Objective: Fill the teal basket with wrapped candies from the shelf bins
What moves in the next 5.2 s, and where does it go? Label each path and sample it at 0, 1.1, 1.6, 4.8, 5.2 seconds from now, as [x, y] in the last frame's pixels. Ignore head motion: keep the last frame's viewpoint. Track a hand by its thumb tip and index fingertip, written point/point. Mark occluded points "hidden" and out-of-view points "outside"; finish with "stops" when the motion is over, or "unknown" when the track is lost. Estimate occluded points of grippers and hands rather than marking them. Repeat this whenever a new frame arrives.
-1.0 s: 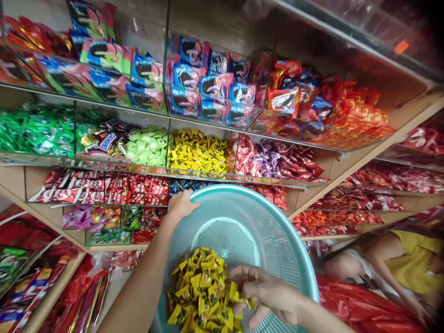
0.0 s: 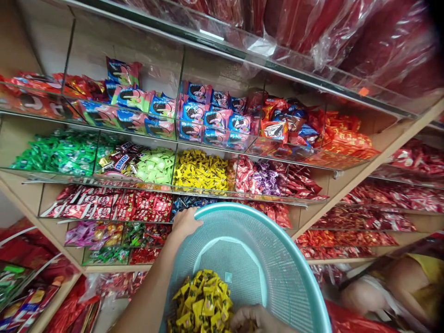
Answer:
teal plastic mesh basket: [240, 285] [234, 302] [234, 303] [228, 276] [228, 275]
right hand: outside [242, 292]/[235, 286] outside [205, 187]/[211, 181] [205, 187]/[214, 177]

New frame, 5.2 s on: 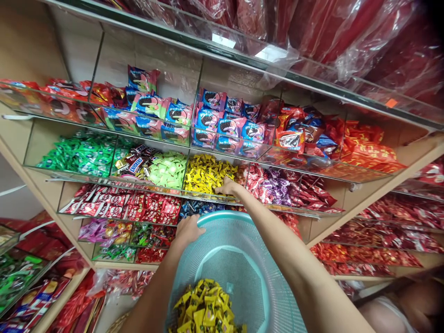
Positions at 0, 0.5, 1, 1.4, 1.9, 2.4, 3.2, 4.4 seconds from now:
teal plastic mesh basket: [234, 285] [233, 286] [234, 285] [233, 285] [232, 283] [235, 300] [242, 314] [241, 312]
handful of yellow wrapped candies: hidden hidden [226, 174] [227, 171] [225, 170] [235, 252] [240, 327] [231, 316]
right hand: [214, 192]/[223, 181] [209, 190]/[217, 180] [214, 175]/[221, 171] [231, 163]/[227, 165] [230, 161]/[227, 163] [234, 241]/[223, 240] outside outside/[213, 314]

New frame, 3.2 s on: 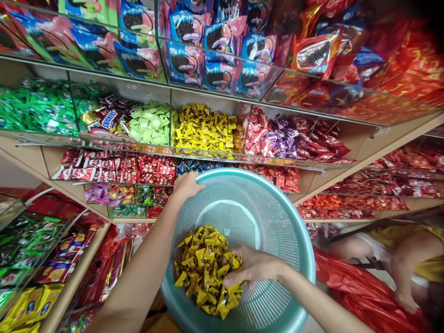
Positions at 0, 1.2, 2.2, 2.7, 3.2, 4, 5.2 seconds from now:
handful of yellow wrapped candies: [233, 263] [225, 256] [231, 239] [230, 249] [229, 251] [231, 247] [234, 247]
right hand: [229, 288]/[219, 274] [221, 274]/[208, 255] [224, 250]/[216, 246] [223, 266]/[214, 256] [224, 268]/[217, 261] [225, 261]/[220, 259] [229, 232]/[220, 239]

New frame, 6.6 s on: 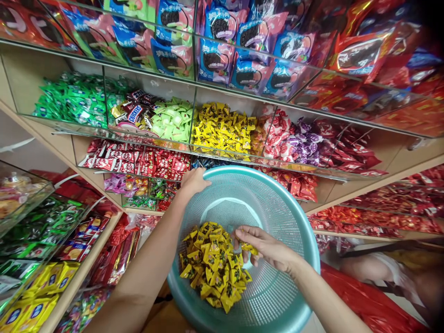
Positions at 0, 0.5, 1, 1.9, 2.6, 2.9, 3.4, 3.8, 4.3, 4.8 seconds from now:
teal plastic mesh basket: [243, 250] [242, 251] [242, 251] [241, 246] [238, 239] [237, 237] stops
handful of yellow wrapped candies: [248, 249] [243, 265] [241, 246] hidden hidden hidden hidden hidden hidden hidden
right hand: [239, 237]/[234, 240] [237, 265]/[228, 254] [240, 235]/[230, 237] [225, 237]/[221, 236] unknown

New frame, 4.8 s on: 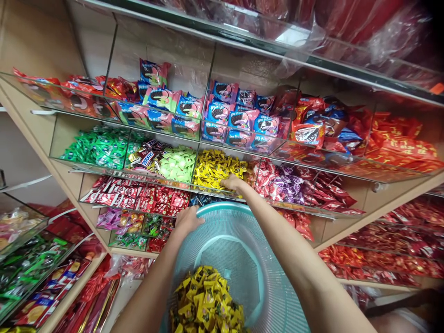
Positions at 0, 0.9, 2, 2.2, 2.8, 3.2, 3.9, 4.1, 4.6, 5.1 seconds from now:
teal plastic mesh basket: [236, 282] [235, 281] [247, 296] stops
handful of yellow wrapped candies: [230, 179] [240, 171] [205, 282] [202, 286] [200, 286] [204, 286] [210, 270] [209, 277] [215, 272] [201, 286]
left hand: [205, 220]/[200, 214] [205, 220]/[200, 213] [212, 220]/[207, 211] stops
right hand: [217, 182]/[225, 179] [234, 167]/[232, 168] [203, 274]/[195, 278] [197, 285]/[187, 285] [202, 298]/[189, 286] [207, 298]/[189, 291] [202, 278]/[196, 278] [201, 286]/[195, 286] [209, 258]/[201, 264] [195, 294]/[183, 285]

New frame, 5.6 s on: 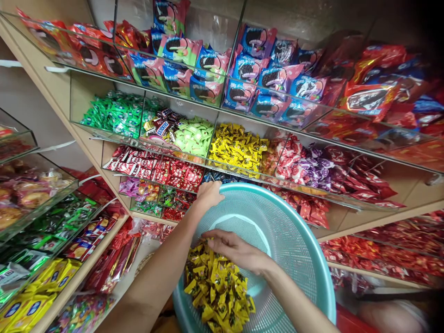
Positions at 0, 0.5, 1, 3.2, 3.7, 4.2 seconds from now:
teal plastic mesh basket: [253, 266] [253, 267] [253, 267] [231, 261] [225, 261] [226, 259]
handful of yellow wrapped candies: [215, 249] [218, 248] [228, 243] hidden hidden hidden
left hand: [225, 197]/[219, 190] [225, 197]/[219, 190] [226, 197]/[220, 190] [209, 204]/[206, 193] [204, 206]/[201, 198] [204, 205]/[202, 198]
right hand: [209, 251]/[200, 241] [213, 256]/[204, 236] [227, 223]/[216, 221] unknown

